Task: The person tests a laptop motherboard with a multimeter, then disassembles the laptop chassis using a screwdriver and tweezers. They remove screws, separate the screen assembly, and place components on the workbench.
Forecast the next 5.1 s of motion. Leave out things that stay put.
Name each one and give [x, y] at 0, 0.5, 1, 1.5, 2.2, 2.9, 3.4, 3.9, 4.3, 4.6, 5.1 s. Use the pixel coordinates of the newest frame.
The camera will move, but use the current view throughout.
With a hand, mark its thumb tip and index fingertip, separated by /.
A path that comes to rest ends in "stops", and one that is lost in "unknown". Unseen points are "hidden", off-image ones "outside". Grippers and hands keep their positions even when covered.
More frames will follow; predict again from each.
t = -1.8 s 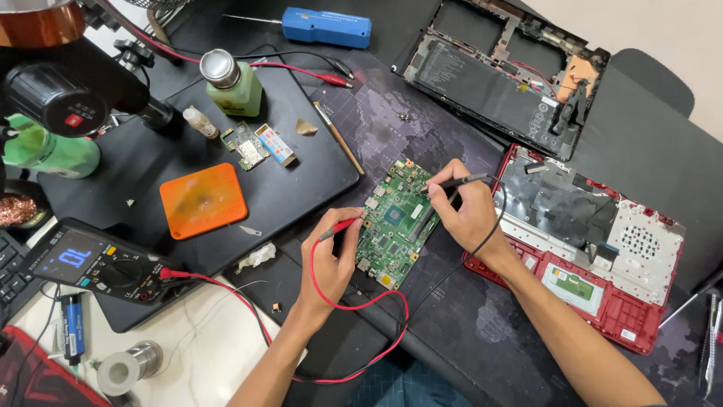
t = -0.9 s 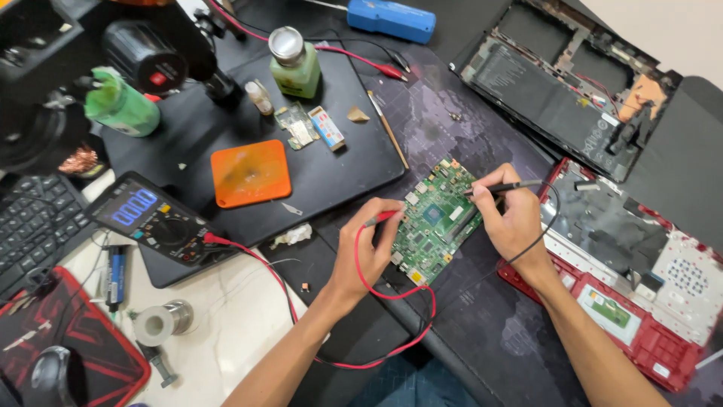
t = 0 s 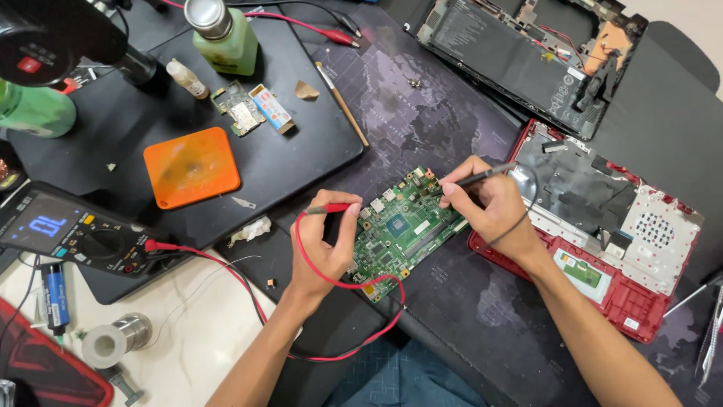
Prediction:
red multimeter probe: [333, 208] [345, 209] stops
black multimeter probe: [479, 176] [474, 178] [473, 181] [465, 182] [463, 183] [462, 184] [474, 208] [477, 223] [476, 222] [475, 222] [470, 227]
left hand: [353, 206]/[354, 202] [367, 211]/[369, 203] [371, 211]/[371, 204] [371, 213]/[372, 207] [372, 214]/[373, 209] [368, 218]/[367, 214] [369, 213]/[368, 207] [370, 212]/[369, 206] [370, 214]/[371, 208] [371, 214]/[371, 207] [365, 217]/[366, 212]
right hand: [447, 189]/[448, 189] [443, 192]/[445, 194] [443, 196]/[443, 196] [438, 196]/[440, 197] [436, 197]/[439, 199] [435, 201]/[437, 203] [444, 214]/[450, 205] [445, 224]/[446, 214] [444, 225]/[446, 215] [444, 226]/[445, 215] [437, 228]/[445, 220]

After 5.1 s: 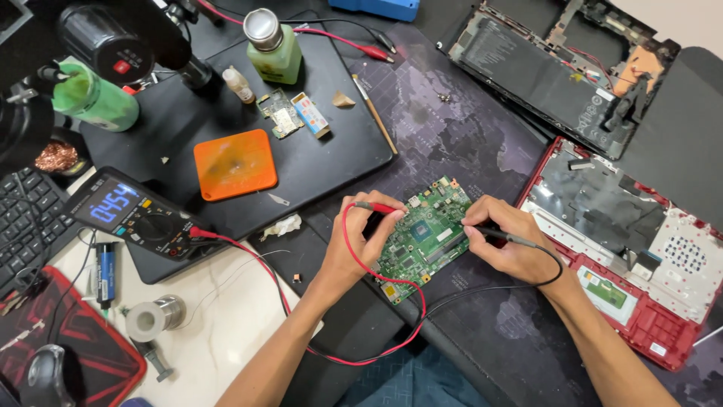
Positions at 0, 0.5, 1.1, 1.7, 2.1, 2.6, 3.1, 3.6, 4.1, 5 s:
black multimeter probe: [499, 234] [501, 233] [501, 233] [496, 233] [499, 232] [502, 231] [498, 229] [497, 227] [478, 194] [467, 213]
right hand: [467, 232]/[474, 226] [468, 232]/[476, 226] [467, 232]/[476, 226] [465, 232]/[471, 223] [466, 230]/[473, 224] [469, 229]/[476, 224] [466, 226]/[474, 222] [465, 226]/[474, 221] [443, 201]/[443, 194] [436, 214]/[438, 209]

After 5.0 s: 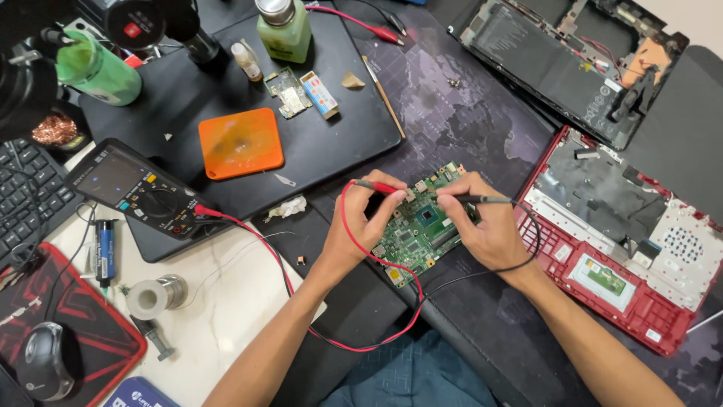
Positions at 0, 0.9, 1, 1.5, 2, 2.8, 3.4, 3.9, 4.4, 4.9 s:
green laptop motherboard: [427, 223] [428, 214] [429, 216] [445, 196] [440, 203] stops
red multimeter probe: [382, 188] [361, 182] [347, 179] [338, 201] [372, 194] [380, 192] stops
black multimeter probe: [474, 199] [462, 286] [474, 287] [525, 195] [520, 185] [526, 167] [526, 167] [523, 168] stops
left hand: [402, 194]/[401, 190] [384, 187]/[386, 184] [374, 184]/[379, 179] [365, 198]/[369, 191] [393, 194]/[395, 192] [401, 193]/[402, 186] stops
right hand: [443, 199]/[445, 195] [442, 267]/[439, 263] [443, 254]/[452, 260] [497, 181]/[510, 186] [513, 180]/[513, 167] [501, 160]/[487, 155] [494, 162]/[495, 167] stops

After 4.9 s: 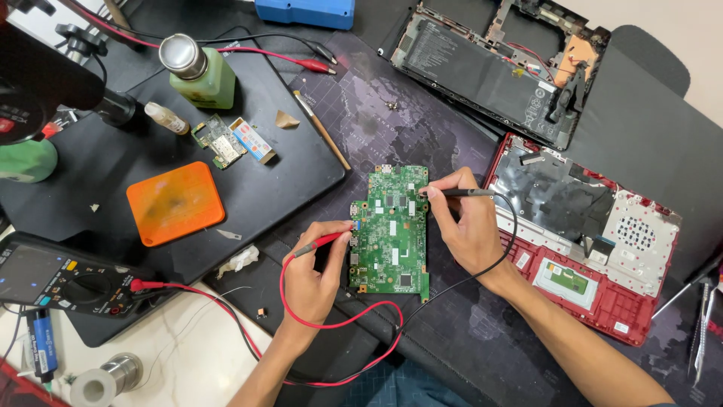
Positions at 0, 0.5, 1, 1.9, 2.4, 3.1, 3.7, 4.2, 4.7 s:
red multimeter probe: [323, 241] [323, 240] [323, 241] [319, 247] [320, 246] [332, 256] [329, 250] stops
black multimeter probe: [461, 192] [461, 193] [426, 191] [417, 198] [414, 201] [446, 191] [408, 224] stops
left hand: [345, 236]/[343, 228] [345, 236]/[343, 228] [344, 237]/[344, 230] [339, 243]/[339, 237] [338, 244]/[338, 236] [352, 253]/[353, 247] [348, 245]/[347, 236] stops
right hand: [431, 191]/[435, 191] [431, 191]/[434, 192] [397, 197]/[400, 190] [388, 206]/[390, 199] [386, 208]/[389, 201] [418, 188]/[419, 181] [386, 219]/[390, 206] stops

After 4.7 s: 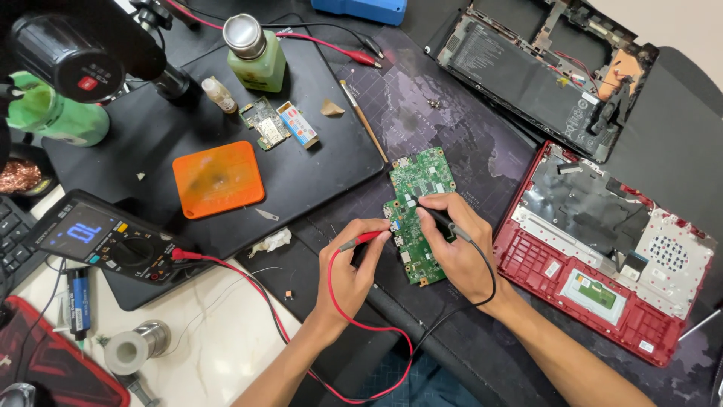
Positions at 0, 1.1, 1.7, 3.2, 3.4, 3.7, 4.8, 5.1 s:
green laptop motherboard: [425, 216] [425, 216] [425, 216] [425, 216] [425, 216] [425, 216] [424, 235] [435, 224]
red multimeter probe: [365, 237] [365, 235] [366, 236] [367, 229] [377, 228] [346, 216] [309, 259] [309, 259]
black multimeter probe: [444, 220] [439, 217] [438, 218] [432, 215] [403, 235] [345, 229] [311, 248] [311, 248]
left hand: [385, 235]/[385, 226] [381, 236]/[381, 226] [381, 237]/[381, 227] [375, 241]/[377, 232] [376, 254]/[379, 236] [336, 282]/[360, 277] [402, 278]/[402, 252] [385, 255]/[394, 232]
right hand: [422, 215]/[426, 203] [416, 214]/[421, 202] [414, 213]/[419, 201] [413, 220]/[410, 209] [385, 248]/[388, 235] [333, 250]/[333, 234] [444, 223]/[453, 193] [452, 226]/[457, 181]

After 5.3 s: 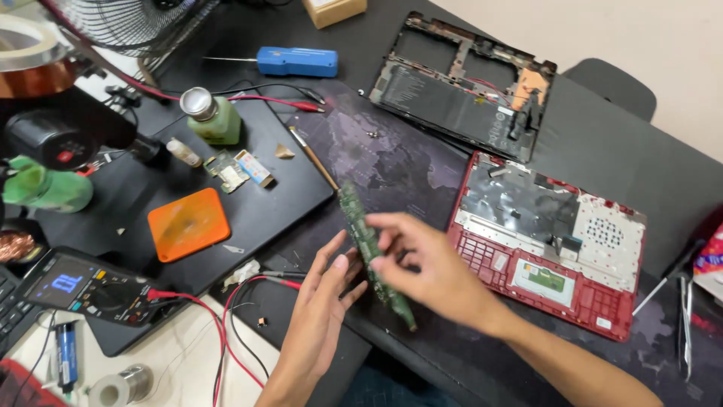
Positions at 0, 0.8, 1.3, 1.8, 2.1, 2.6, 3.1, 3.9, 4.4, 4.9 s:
green laptop motherboard: [374, 254] [357, 265] [432, 249] [653, 170] [648, 162] [646, 171] stops
red laptop palmrest chassis: [546, 243] [546, 243] [546, 243] [546, 243] [546, 243] [546, 243] [541, 242] [440, 243] [441, 243] [423, 230]
left hand: [338, 261]/[349, 234] [334, 269]/[348, 251] [412, 268]/[412, 249] [466, 247]/[478, 240] [437, 232]/[448, 231] [454, 229]/[463, 225] [445, 217]/[464, 212] [355, 271]/[363, 249] [365, 288]/[356, 258] [403, 269]/[397, 242]
right hand: [376, 264]/[369, 226] [398, 267]/[388, 238] [425, 322]/[462, 221] [623, 218]/[664, 157] [638, 201]/[663, 133] [661, 205]/[691, 169] [636, 260]/[649, 246] [524, 272]/[539, 241] [522, 306]/[538, 272] [653, 260]/[673, 249]

